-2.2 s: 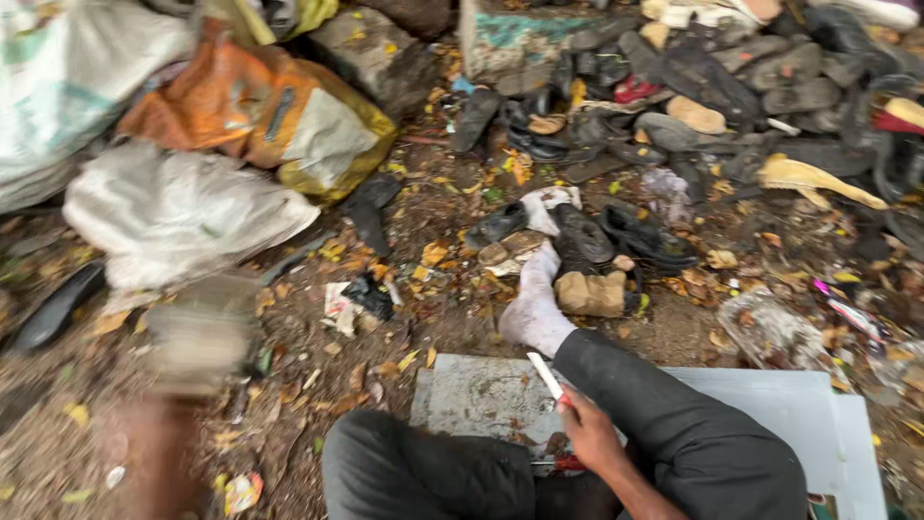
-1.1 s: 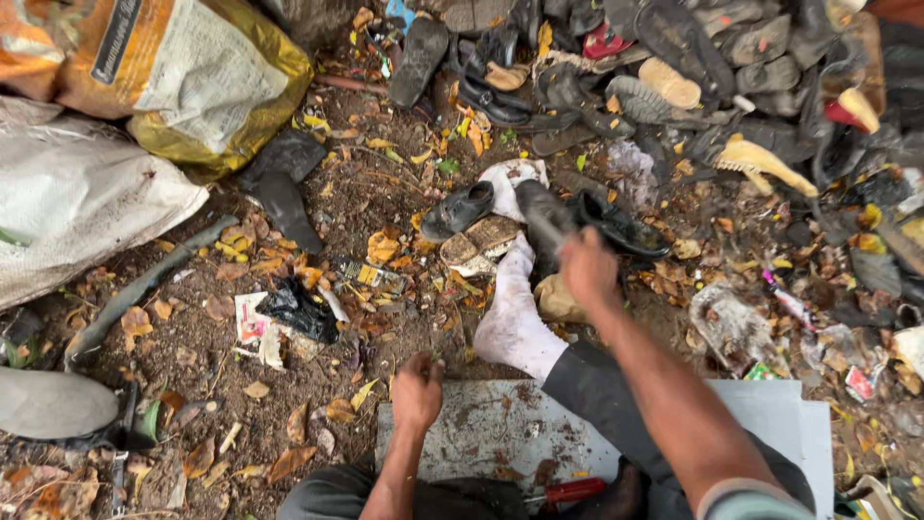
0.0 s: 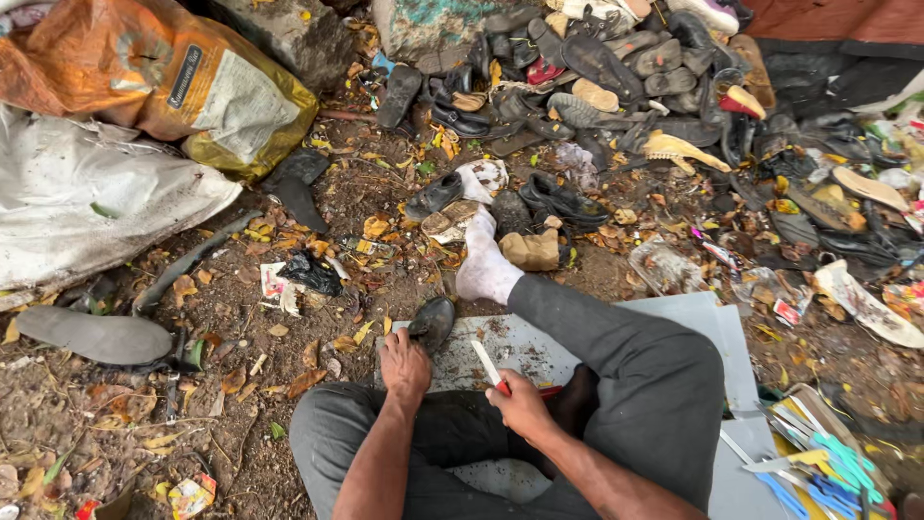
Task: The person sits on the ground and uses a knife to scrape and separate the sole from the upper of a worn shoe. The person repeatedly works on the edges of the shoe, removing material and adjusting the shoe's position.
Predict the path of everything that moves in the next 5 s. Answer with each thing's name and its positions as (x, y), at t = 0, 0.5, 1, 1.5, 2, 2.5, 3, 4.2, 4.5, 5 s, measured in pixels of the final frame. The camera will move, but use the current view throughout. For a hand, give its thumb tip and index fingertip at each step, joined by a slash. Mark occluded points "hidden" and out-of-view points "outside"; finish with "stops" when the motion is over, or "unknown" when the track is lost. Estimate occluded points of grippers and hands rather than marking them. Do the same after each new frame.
red-handled knife: (491, 370) (480, 362) (445, 330) (463, 345) (462, 349) (461, 363) (470, 365) (467, 372) (467, 373) (493, 395)
worn black shoe: (429, 326) (445, 328) (447, 326) (444, 328) (443, 329) (451, 330) (460, 332) (477, 342) (476, 342) (466, 347)
left hand: (421, 344)/(414, 347) (432, 342)/(428, 331) (434, 344)/(433, 339) (443, 346)/(439, 346) (440, 343)/(437, 341) (452, 348)/(452, 344) (465, 349)/(461, 345) (481, 339)/(483, 335) (479, 342)/(482, 338) (471, 373)/(473, 366)
right hand: (487, 389)/(488, 377) (491, 379)/(486, 362) (465, 347)/(462, 341) (474, 360)/(469, 349) (475, 368)/(468, 356) (466, 368)/(459, 372) (469, 384)/(464, 392) (468, 371)/(462, 374) (463, 384)/(457, 388) (493, 402)/(487, 399)

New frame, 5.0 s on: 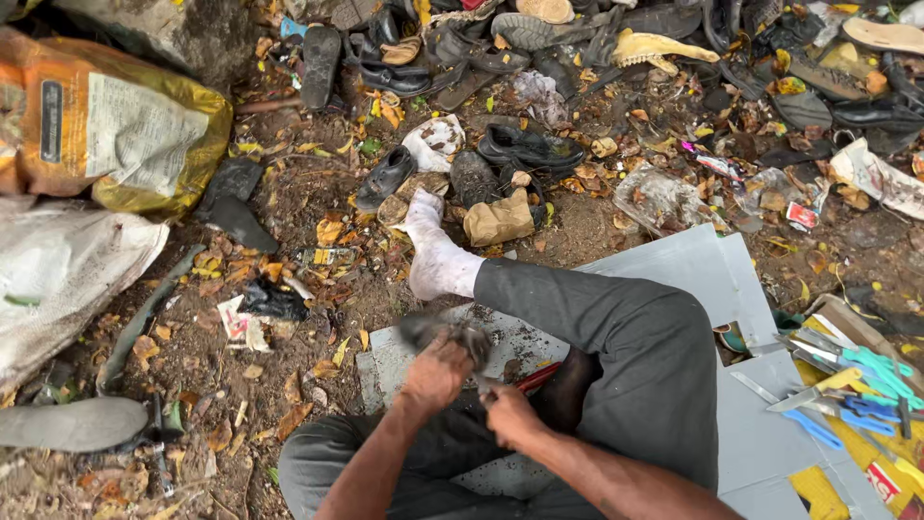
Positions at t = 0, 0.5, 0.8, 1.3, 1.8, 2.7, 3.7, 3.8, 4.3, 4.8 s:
red-handled knife: (482, 384) (460, 344) (463, 368) (461, 362) (455, 365) (450, 393) (460, 400) (464, 397) (474, 379) hidden
worn black shoe: (445, 339) (406, 369) (401, 369) (412, 350) (418, 349) (414, 360) (425, 352) (423, 353) (418, 323) (417, 319)
left hand: (454, 369)/(456, 359) (444, 332)/(438, 334) (441, 322)/(432, 328) (422, 313)/(420, 321) (433, 333)/(425, 332) (415, 333)/(398, 344) (415, 327)/(398, 342) (423, 326)/(413, 331) (447, 329)/(405, 321) (451, 327)/(417, 331)
right hand: (483, 393)/(477, 390) (459, 348)/(458, 342) (464, 367)/(464, 366) (465, 369)/(459, 360) (457, 365)/(455, 359) (451, 391)/(454, 393) (455, 408)/(459, 417) (463, 406)/(462, 411) (468, 379)/(469, 387) (469, 368)/(467, 376)

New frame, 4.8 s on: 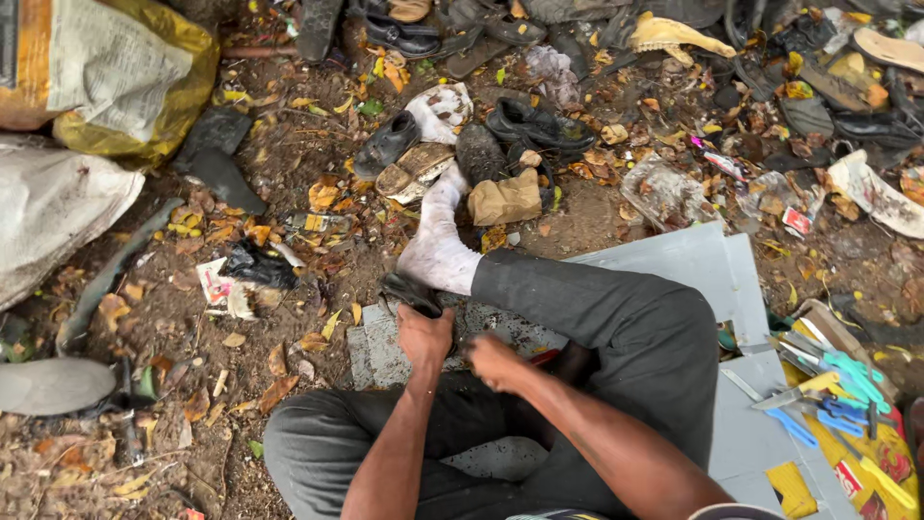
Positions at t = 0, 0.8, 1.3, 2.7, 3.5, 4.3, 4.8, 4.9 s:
red-handled knife: hidden hidden hidden hidden (462, 344) (483, 337) (474, 334) (473, 335)
worn black shoe: (414, 298) (421, 312) (417, 325) (384, 329) (347, 350) (401, 311) (407, 317) (407, 316)
dark detached shoe sole: hidden hidden (455, 316) (412, 301) (425, 321) stops
left hand: (451, 308)/(414, 310) (437, 311)/(415, 301) (414, 330)/(407, 319) (401, 350)/(392, 337) (352, 349)/(327, 348) (466, 343)/(405, 306) (462, 339)/(425, 308) (460, 338)/(425, 307)
right hand: (466, 352)/(463, 359) (469, 354)/(468, 350) (450, 364)/(451, 360) (441, 329)/(420, 316) (495, 370)/(479, 341) (499, 348)/(487, 336) (493, 342)/(481, 332) (491, 344)/(480, 333)

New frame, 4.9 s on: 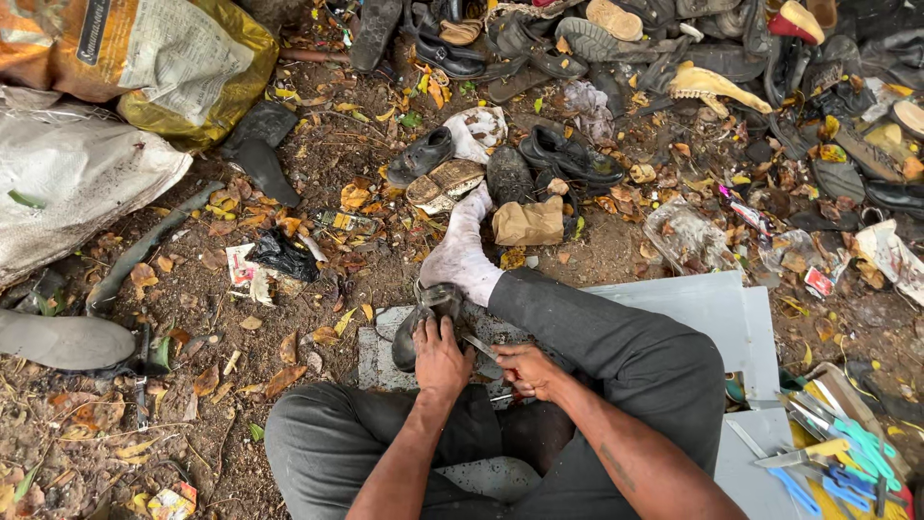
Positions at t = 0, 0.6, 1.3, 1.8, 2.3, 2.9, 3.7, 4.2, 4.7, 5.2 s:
red-handled knife: (485, 350) (476, 346) (460, 343) (459, 352) (462, 357) (457, 341) (454, 329) (458, 344) (440, 332) (458, 326)
worn black shoe: (424, 321) (426, 319) (417, 322) (404, 302) (409, 301) (388, 299) (406, 301) (351, 292) hidden hidden
left hand: (473, 349)/(443, 315) (465, 346)/(440, 314) (444, 343)/(433, 332) (420, 311)/(398, 306) (444, 334)/(421, 309) (412, 310)/(393, 310) (429, 327)/(414, 312) (366, 296)/(354, 306) (142, 407)/(149, 402) (319, 390)/(325, 377)
right hand: (501, 361)/(492, 348) (491, 358)/(485, 343) (472, 355)/(464, 339) (490, 379)/(475, 350) (491, 379)/(470, 350) (465, 349)/(463, 337) (478, 338)/(458, 322) (480, 363)/(466, 341) (455, 351)/(450, 339) (467, 343)/(468, 327)

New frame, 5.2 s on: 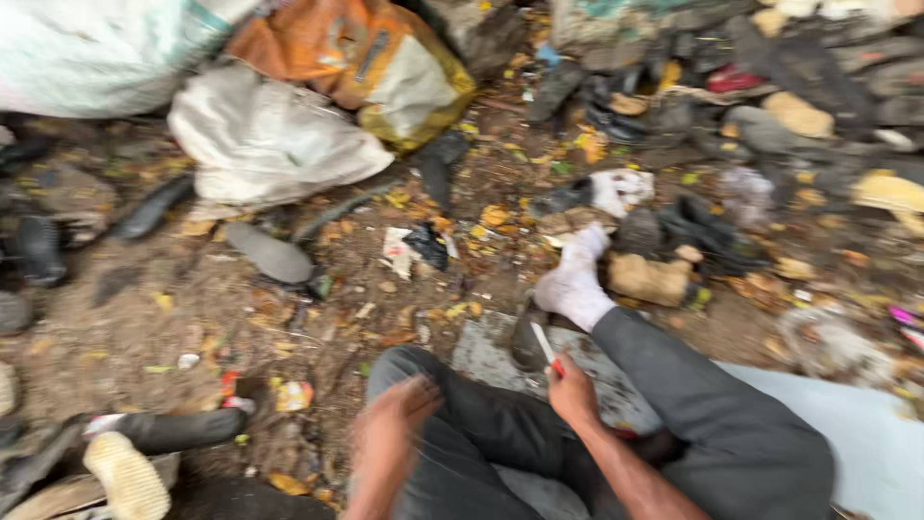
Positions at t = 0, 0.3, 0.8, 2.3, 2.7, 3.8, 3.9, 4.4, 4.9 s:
red-handled knife: (547, 351) (571, 340) (570, 366) (575, 289) (529, 370) (523, 354) (522, 352) (524, 364) (520, 373)
dark detached shoe sole: (530, 335) (496, 327) hidden hidden hidden hidden hidden hidden hidden
black strapped shoe: hidden hidden hidden (538, 286) (499, 314) (509, 333) stops
left hand: (421, 362)/(427, 355) (512, 374)/(501, 358) (117, 318)/(134, 313) (486, 316)/(482, 312) (493, 333)/(483, 318) (505, 346)/(499, 332) (505, 347)/(500, 333) (506, 349)/(499, 336) (504, 350)/(498, 342)
right hand: (552, 368)/(556, 355) (572, 366)/(579, 348) (569, 387)/(576, 368) (556, 309)/(562, 323) (528, 369)/(532, 374) (534, 383)/(534, 366) (528, 373)/(527, 360) (531, 389)/(532, 367) (525, 373)/(519, 374)

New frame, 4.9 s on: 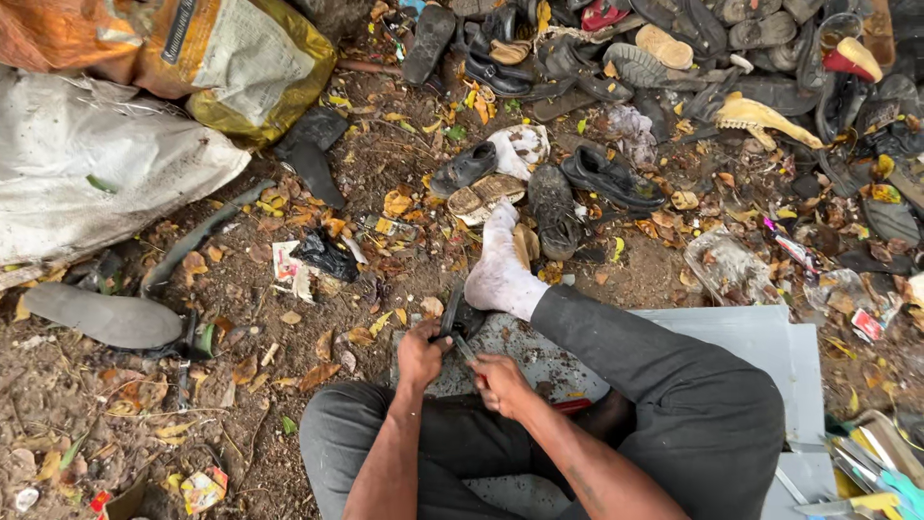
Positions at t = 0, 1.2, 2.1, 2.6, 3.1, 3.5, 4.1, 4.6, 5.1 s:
red-handled knife: (471, 360) (475, 375) (508, 395) (498, 394) (494, 381) (490, 379) (493, 328) (488, 349) (480, 345)
black strapped shoe: (455, 319) (469, 322) (496, 328) (490, 338) (493, 338) (496, 335) (438, 323) stops
left hand: (450, 340)/(441, 331) (459, 371)/(455, 365) (507, 340)/(500, 350) (488, 333)/(494, 339) (478, 332)/(487, 331) (482, 366)/(491, 358) (484, 324)/(478, 317) (477, 326)/(473, 316) (472, 320)/(466, 315)
right hand: (476, 360)/(469, 361) (477, 386)/(466, 382) (508, 396)/(504, 393) (499, 407)/(493, 411) (487, 394)/(482, 395) (493, 389)/(487, 397) (497, 340)/(497, 339) (489, 363)/(484, 371) (484, 354)/(481, 362)

